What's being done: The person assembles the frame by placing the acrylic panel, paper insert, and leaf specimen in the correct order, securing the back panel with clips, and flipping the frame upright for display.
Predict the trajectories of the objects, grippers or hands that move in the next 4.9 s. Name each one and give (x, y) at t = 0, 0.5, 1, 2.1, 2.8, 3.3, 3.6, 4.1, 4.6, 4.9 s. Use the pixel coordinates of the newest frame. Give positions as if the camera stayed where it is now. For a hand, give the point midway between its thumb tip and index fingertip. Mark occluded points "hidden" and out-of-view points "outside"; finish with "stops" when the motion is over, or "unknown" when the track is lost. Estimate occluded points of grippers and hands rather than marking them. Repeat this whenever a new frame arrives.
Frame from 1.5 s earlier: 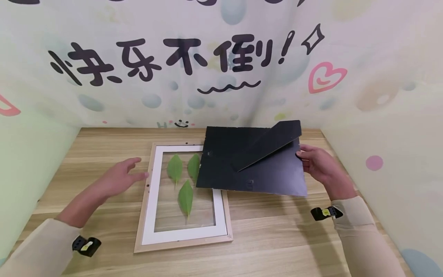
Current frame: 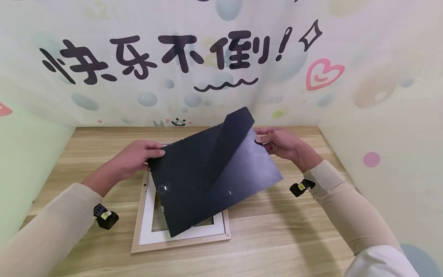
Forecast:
black back panel with stand: (212, 175) (203, 165) (193, 156) (184, 183) (188, 162) (180, 162) (179, 164) (180, 169) (182, 173) (181, 176)
left hand: (166, 151) (153, 139) (147, 139) (152, 141) (142, 151) (145, 152) (144, 152) (148, 154) (147, 159) (147, 163)
right hand: (249, 136) (247, 139) (246, 146) (233, 166) (236, 167) (223, 174) (221, 164) (217, 154) (217, 163) (217, 166)

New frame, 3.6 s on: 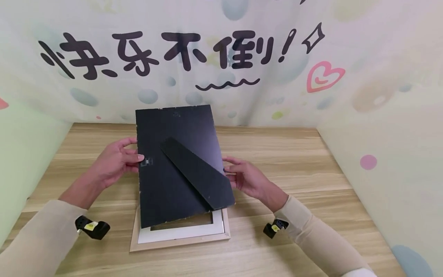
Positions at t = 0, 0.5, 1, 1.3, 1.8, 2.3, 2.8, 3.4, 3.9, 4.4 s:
black back panel with stand: (180, 163) (181, 168) (182, 172) (181, 175) (180, 179) (182, 183) (182, 186) (182, 189) stops
left hand: (145, 150) (149, 153) (147, 157) (148, 161) (146, 164) (148, 168) (148, 169) (149, 172) stops
right hand: (221, 164) (217, 154) (218, 162) (218, 166) (216, 168) (216, 171) (216, 173) (215, 175) stops

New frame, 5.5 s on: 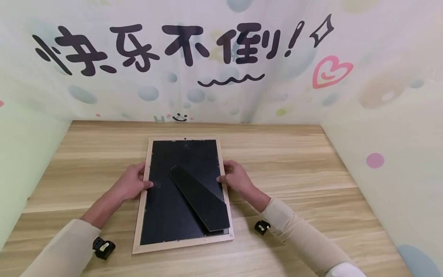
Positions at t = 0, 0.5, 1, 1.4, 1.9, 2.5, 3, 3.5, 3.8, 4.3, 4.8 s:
left hand: (154, 176) (153, 171) (166, 185) (177, 206) (180, 216) stops

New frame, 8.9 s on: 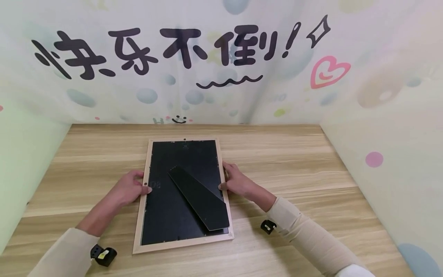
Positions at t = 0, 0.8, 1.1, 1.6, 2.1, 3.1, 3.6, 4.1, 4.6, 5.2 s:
left hand: (147, 182) (149, 174) (149, 166) (149, 162) stops
right hand: (218, 173) (219, 174) (218, 173) (218, 174) (219, 173) (218, 173) (216, 172) (217, 159) (217, 155) (216, 155)

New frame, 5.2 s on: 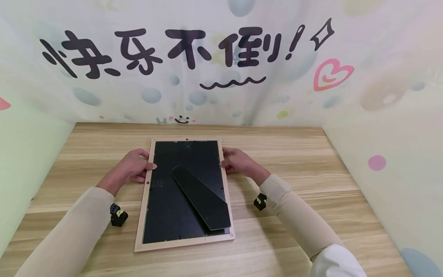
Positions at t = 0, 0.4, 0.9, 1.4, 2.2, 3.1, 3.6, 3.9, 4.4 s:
right hand: (218, 155) (217, 156) (217, 157) (217, 158) (217, 145) (202, 136) (194, 138) stops

